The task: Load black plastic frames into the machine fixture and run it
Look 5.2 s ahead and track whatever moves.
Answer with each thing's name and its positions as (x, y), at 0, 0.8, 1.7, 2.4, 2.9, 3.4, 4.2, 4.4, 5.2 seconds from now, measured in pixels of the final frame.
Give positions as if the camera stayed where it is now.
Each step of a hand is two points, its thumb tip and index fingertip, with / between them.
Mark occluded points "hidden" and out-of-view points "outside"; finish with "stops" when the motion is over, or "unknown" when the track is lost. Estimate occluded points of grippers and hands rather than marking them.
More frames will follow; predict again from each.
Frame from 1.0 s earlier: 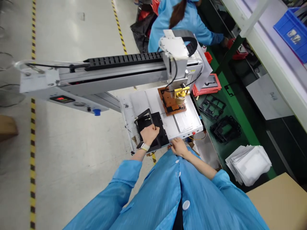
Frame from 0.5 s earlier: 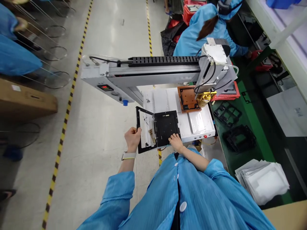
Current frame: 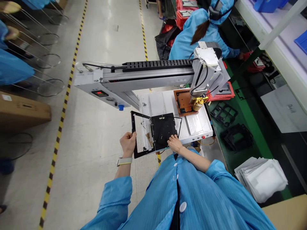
black hinged fixture lid: (142, 134) (145, 135) (145, 134) (144, 132) (144, 133) (144, 133) (143, 134) (143, 134) (148, 130)
black plastic frame: (168, 132) (152, 137) (190, 124) (246, 110) (254, 125) (263, 142) (259, 131) stops
black plastic frame: hidden hidden hidden hidden hidden hidden (232, 135) (218, 126) (165, 130)
left hand: (135, 133)/(131, 139) (142, 131)/(138, 137) (146, 130)/(141, 136) (153, 130)/(149, 137) (157, 132)/(155, 136) unknown
right hand: (168, 144)/(169, 144) (174, 164)/(167, 161) (195, 154)/(187, 150) (228, 139)/(223, 134) (243, 131)/(241, 130) (256, 137)/(254, 136) (234, 143)/(232, 142) (218, 142)/(215, 140) (168, 146)/(164, 144)

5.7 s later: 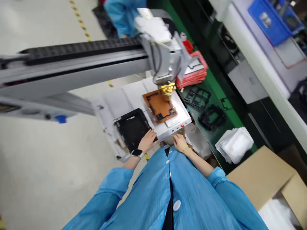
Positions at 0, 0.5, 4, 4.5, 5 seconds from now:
left hand: (158, 140)/(158, 139) (171, 138)/(167, 141) (176, 137)/(172, 143) unknown
right hand: (175, 141)/(172, 137) (237, 154)/(240, 152) (191, 132)/(189, 134) stops

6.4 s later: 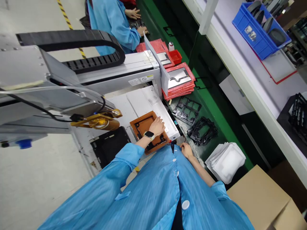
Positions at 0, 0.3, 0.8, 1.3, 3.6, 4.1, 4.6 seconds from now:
orange hinged fixture lid: (149, 132) (139, 132) (135, 135) (137, 131) hidden hidden (148, 131)
black plastic frame: (149, 132) (149, 132) (150, 133) (154, 119) (183, 137) (191, 128) (213, 115)
left hand: (167, 127)/(166, 124) (160, 125)/(157, 129) (154, 126)/(154, 132) (156, 126)/(155, 133) unknown
right hand: (183, 148)/(180, 148) (161, 144)/(158, 141) (161, 142)/(162, 143) (172, 145)/(166, 143) (171, 155)/(164, 153) (171, 153)/(167, 149) (184, 132)/(182, 130)

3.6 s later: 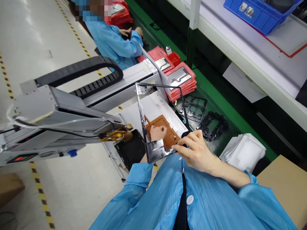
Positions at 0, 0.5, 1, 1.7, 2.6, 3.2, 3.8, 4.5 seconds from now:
orange hinged fixture lid: hidden hidden (151, 134) (152, 138) (144, 134) (146, 132) (147, 131) (157, 130)
black plastic frame: (162, 120) (173, 115) (206, 102) (234, 106) (204, 97) stops
black plastic frame: hidden hidden hidden hidden (186, 105) (164, 128) (162, 131) (161, 131)
right hand: (176, 149)/(171, 148) (177, 147)/(172, 144) (190, 128)/(189, 126) (226, 112)/(226, 111) (183, 106)/(186, 106) (175, 142)/(172, 143) (172, 144)/(168, 143) (175, 148)/(173, 147)

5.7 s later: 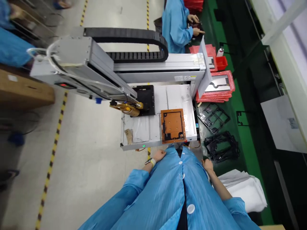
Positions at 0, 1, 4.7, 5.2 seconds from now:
left hand: (166, 152)/(163, 156) (147, 166)/(144, 171) unknown

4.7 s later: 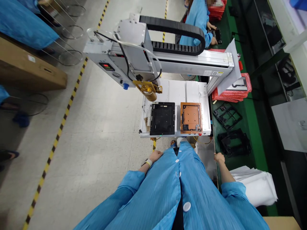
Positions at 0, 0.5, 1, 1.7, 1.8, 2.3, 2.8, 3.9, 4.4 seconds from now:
black hinged fixture lid: (162, 119) (162, 119) (162, 118) (141, 116) (142, 116) (144, 116) (145, 115) hidden hidden
black plastic frame: hidden hidden hidden (163, 119) (163, 119) (156, 129) (145, 132) (218, 123) (249, 119)

